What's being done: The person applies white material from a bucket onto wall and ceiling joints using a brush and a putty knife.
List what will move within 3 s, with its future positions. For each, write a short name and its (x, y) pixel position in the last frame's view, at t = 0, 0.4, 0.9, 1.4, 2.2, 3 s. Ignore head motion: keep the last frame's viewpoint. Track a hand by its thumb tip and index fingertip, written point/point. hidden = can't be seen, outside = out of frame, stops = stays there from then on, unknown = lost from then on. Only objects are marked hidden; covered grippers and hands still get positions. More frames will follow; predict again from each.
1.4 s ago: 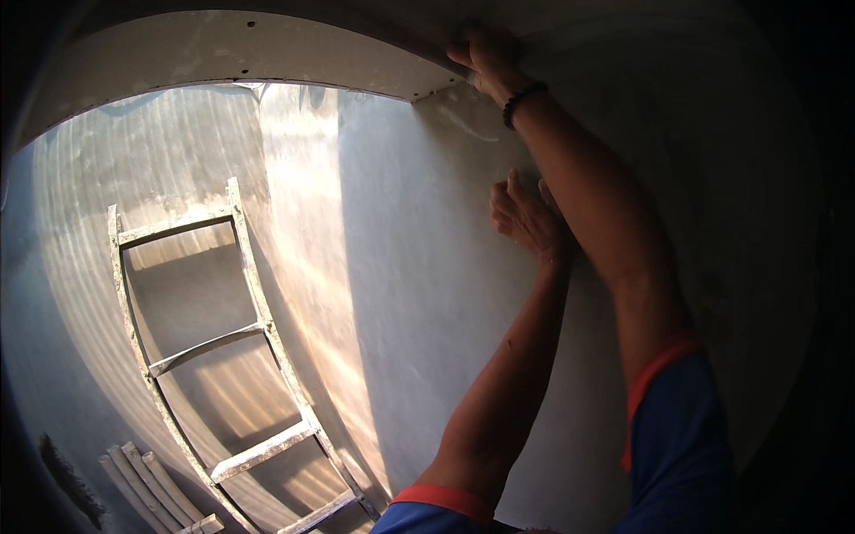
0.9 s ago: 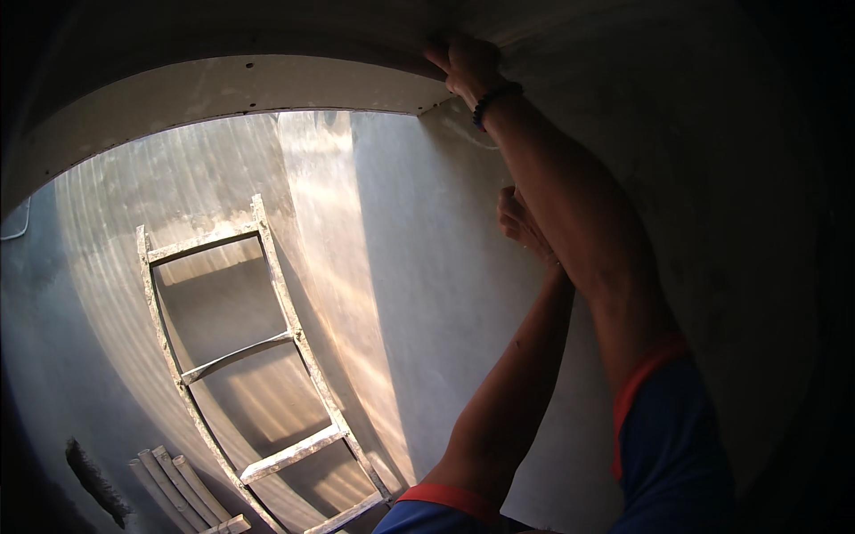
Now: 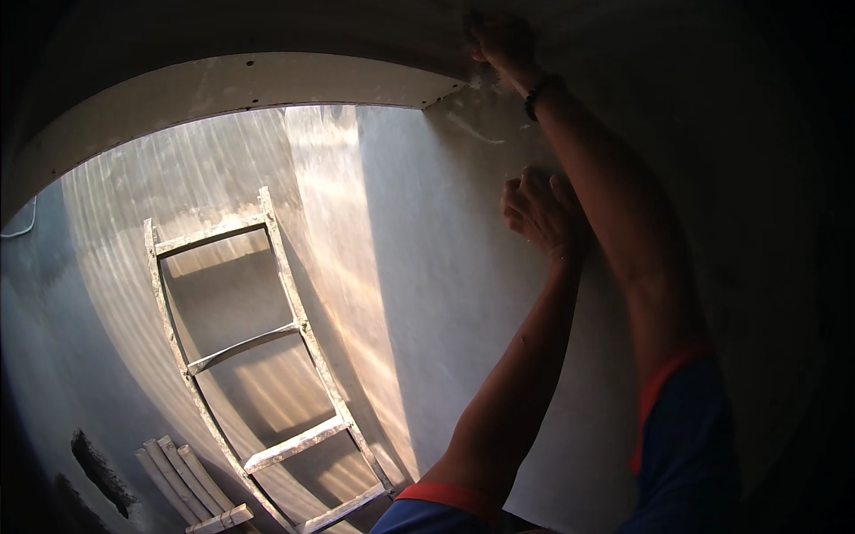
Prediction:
small brush with white-coated edge: (473, 25) (464, 19) (474, 21) (484, 23) hidden (657, 288)
left hand: (555, 181)/(526, 170) (556, 181)/(530, 170) (558, 182)/(537, 170) (560, 182)/(539, 170) (559, 196)/(528, 189) (540, 174)/(517, 174)
right hand: (472, 8)/(474, 31) (463, 9)/(470, 26) outside (478, 13)/(483, 14) (420, 42)/(421, 34) (670, 303)/(665, 271)

